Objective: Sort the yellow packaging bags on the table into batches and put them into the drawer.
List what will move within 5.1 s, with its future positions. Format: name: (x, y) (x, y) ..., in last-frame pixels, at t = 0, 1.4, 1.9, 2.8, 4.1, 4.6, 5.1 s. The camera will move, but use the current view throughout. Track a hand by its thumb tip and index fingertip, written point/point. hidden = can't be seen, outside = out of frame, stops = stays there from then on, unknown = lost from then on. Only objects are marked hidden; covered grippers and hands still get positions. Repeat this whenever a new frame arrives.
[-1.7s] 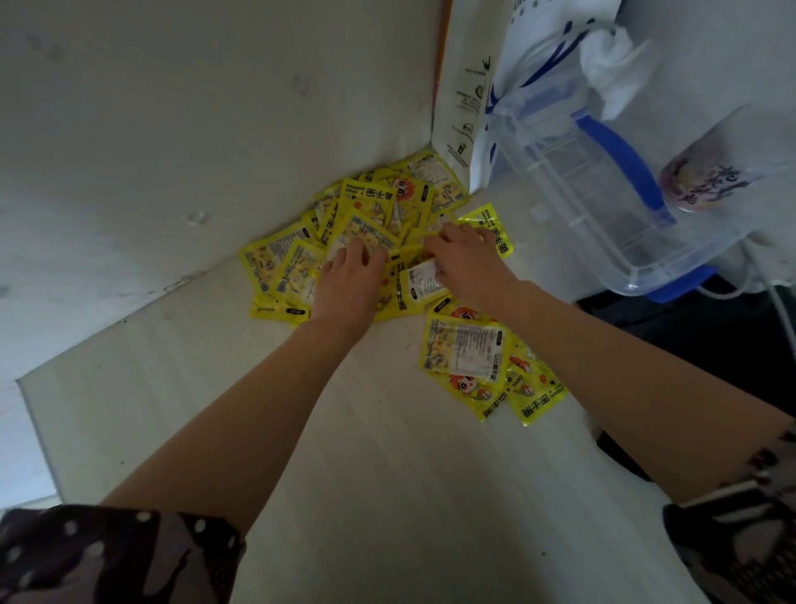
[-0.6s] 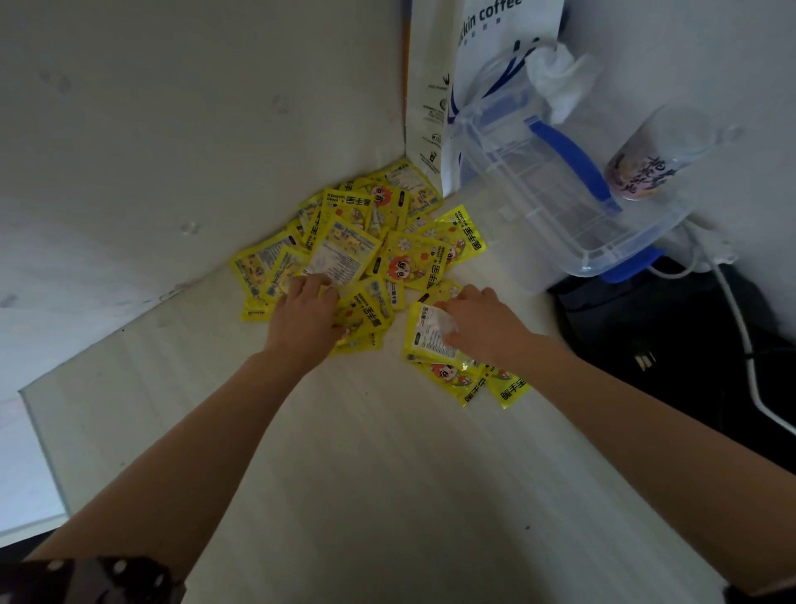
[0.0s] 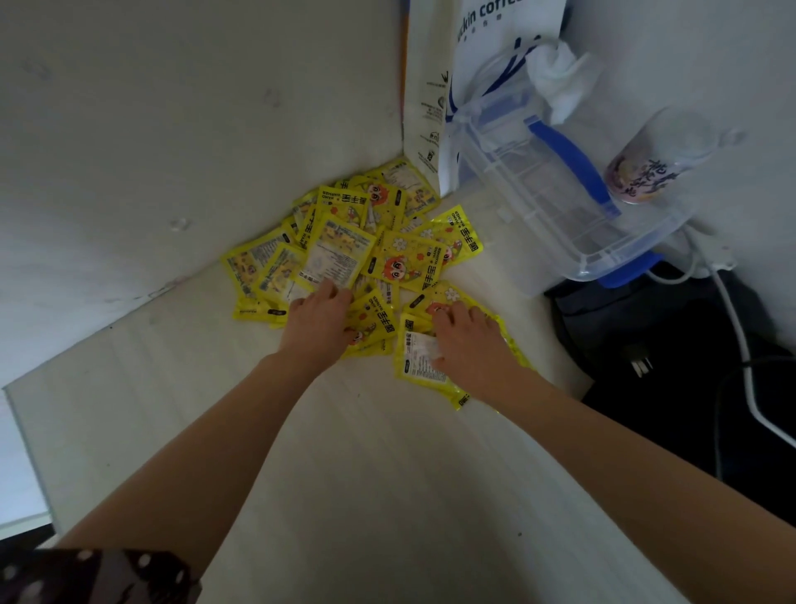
stack of yellow packets: (359, 325) (355, 557) outside outside outside outside outside
stack of yellow packets: (432, 354) (481, 536) outside outside outside outside outside
left hand: (354, 331)/(345, 302) (374, 546)/(360, 523) outside outside outside outside outside
right hand: (438, 359)/(444, 317) (485, 529)/(497, 515) outside outside outside outside outside

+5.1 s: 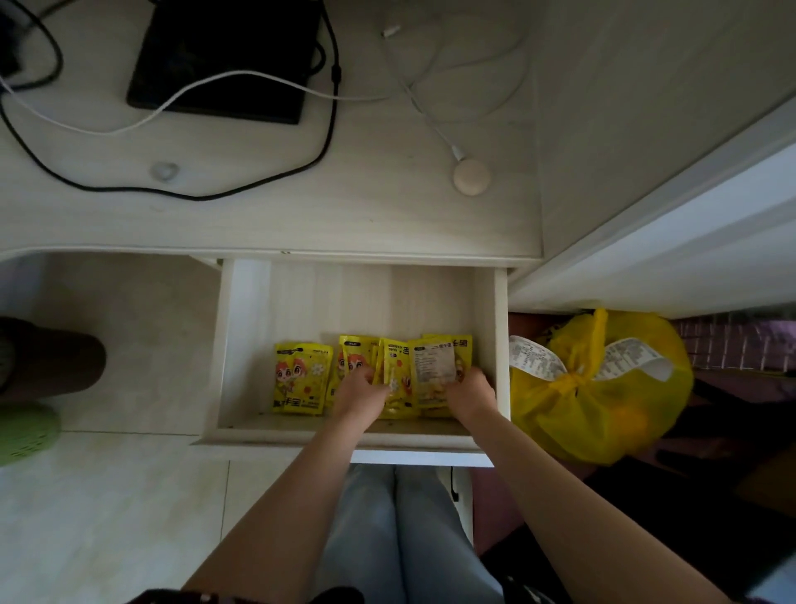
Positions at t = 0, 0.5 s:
left hand: (387, 385)/(372, 364) (331, 403)/(328, 385)
right hand: (450, 385)/(456, 377) (409, 384)/(416, 358)

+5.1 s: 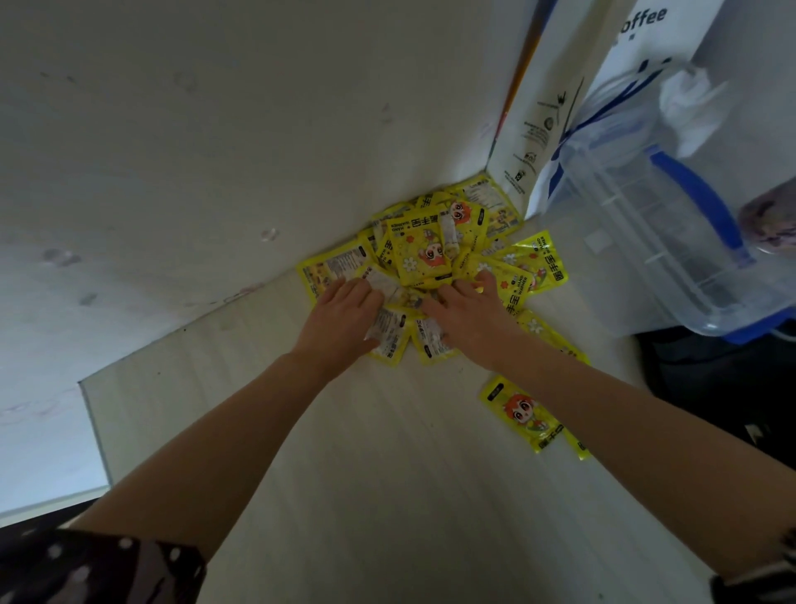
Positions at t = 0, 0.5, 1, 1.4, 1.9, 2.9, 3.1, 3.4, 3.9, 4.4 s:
stack of yellow packets: (379, 326) (390, 320) (391, 317) (388, 329) (383, 329) (438, 337) (440, 355) (438, 355) (441, 363) (439, 412)
stack of yellow packets: (439, 329) (476, 339) (521, 359) (517, 367) (518, 370) (522, 412) (520, 417) (521, 419) (520, 421) (533, 445)
left hand: (368, 348)/(370, 307) (380, 321)/(386, 304) (391, 311)/(400, 279) (386, 331)/(391, 304) (373, 340)/(389, 310) (437, 340)/(445, 308) (444, 365)/(449, 322) (448, 366)/(453, 313) (454, 370)/(434, 336) (451, 421)/(430, 399)
right hand: (461, 341)/(439, 309) (474, 343)/(480, 314) (524, 365)/(532, 331) (527, 367)/(528, 343) (530, 366)/(522, 330) (524, 416)/(535, 390) (532, 445)/(535, 414) (533, 434)/(536, 402) (530, 432)/(532, 399) (530, 444)/(540, 406)

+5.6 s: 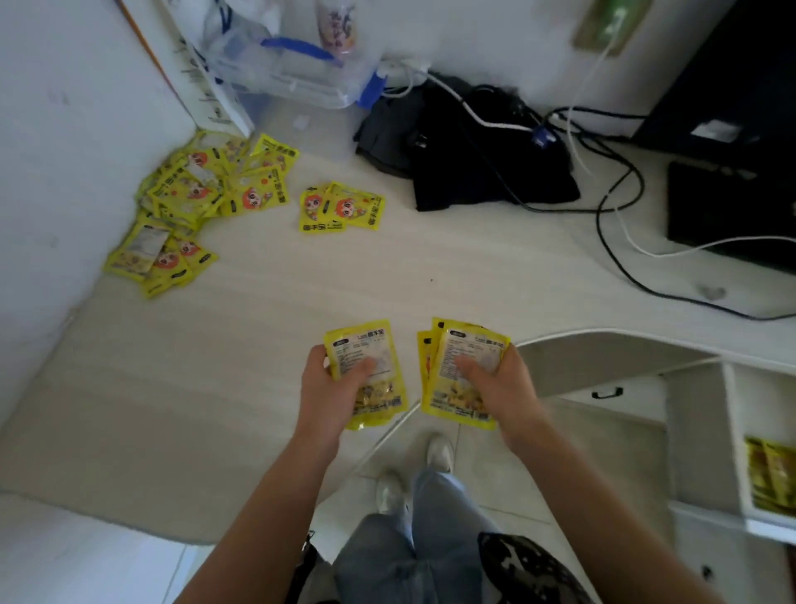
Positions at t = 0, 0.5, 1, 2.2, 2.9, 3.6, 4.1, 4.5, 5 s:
stack of yellow packets: (368, 372) (514, 446) (743, 602) outside (739, 413) stops
stack of yellow packets: (463, 371) (615, 489) outside outside (788, 430) (763, 421) stops
left hand: (370, 359)/(352, 353) (527, 437)/(508, 419) (767, 598)/(733, 552) outside/(783, 435) (753, 409)/(724, 387) (749, 427)/(724, 392) outside/(791, 435) (734, 491)/(713, 472) (584, 518)/(565, 500)
right hand: (458, 358)/(467, 347) (620, 476)/(632, 467) outside outside outside outside outside (790, 460)/(762, 443) (644, 471)/(620, 454)

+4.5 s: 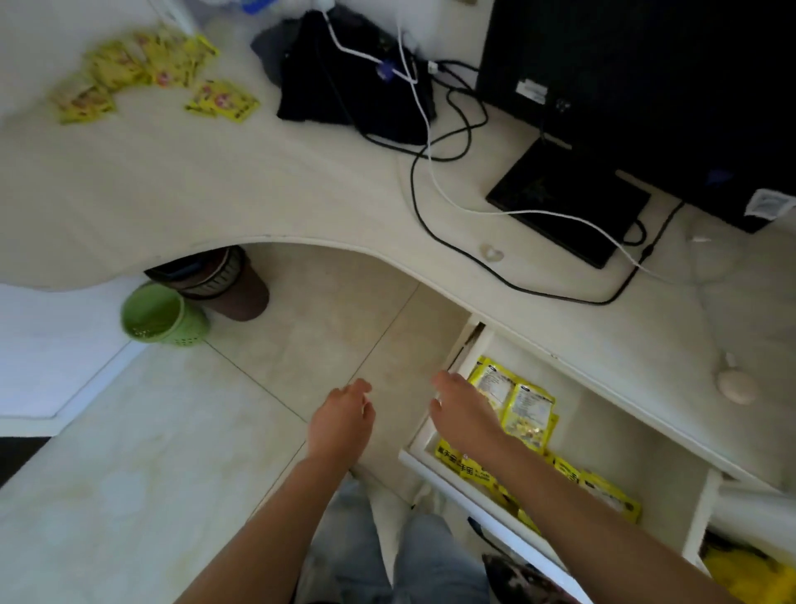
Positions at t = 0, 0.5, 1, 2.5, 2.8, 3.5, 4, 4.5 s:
stack of yellow packets: (82, 101) (82, 101) (82, 101) (61, 78) (76, 95) (75, 112) (60, 114) (77, 123)
stack of yellow packets: (223, 101) (223, 101) (223, 101) (214, 96) (219, 98) (226, 100) (205, 95) (212, 104)
left hand: (366, 396)/(369, 382) (217, 353)/(223, 342) (137, 267)/(144, 259) (74, 89)/(67, 83) (74, 83)/(70, 84) (89, 117)/(63, 107) (69, 108)/(42, 107) (83, 120)/(62, 129)
right hand: (435, 394)/(435, 381) (293, 345)/(299, 336) (216, 247)/(222, 242) (215, 90)/(231, 76) (217, 88)/(237, 83) (216, 95)/(240, 85) (190, 80)/(214, 80) (194, 87)/(237, 84)

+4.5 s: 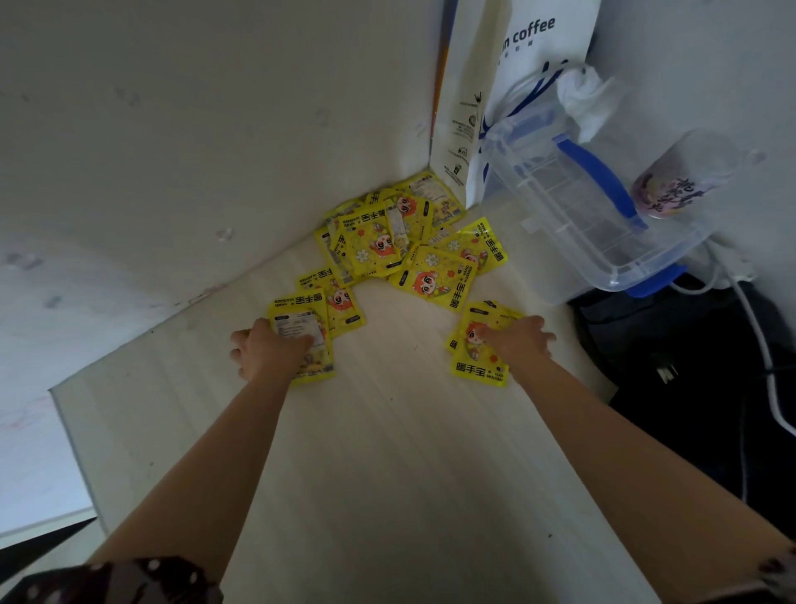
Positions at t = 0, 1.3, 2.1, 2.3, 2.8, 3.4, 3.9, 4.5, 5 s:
stack of yellow packets: (302, 336) (300, 336) (331, 303) (331, 304) (326, 345) (354, 471) (388, 567) outside outside
stack of yellow packets: (484, 345) (485, 344) (436, 275) (436, 276) (453, 318) (478, 447) (503, 577) outside outside
left hand: (312, 338)/(279, 336) (303, 349)/(260, 304) (344, 305)/(312, 305) (347, 308)/(321, 301) (340, 347)/(315, 343) (368, 466)/(348, 451) (403, 560)/(383, 524) outside outside
right hand: (474, 328)/(528, 329) (467, 336)/(497, 316) (437, 290)/(445, 258) (439, 292)/(450, 259) (449, 330)/(461, 304) (471, 451)/(488, 432) (495, 579)/(530, 548) outside outside

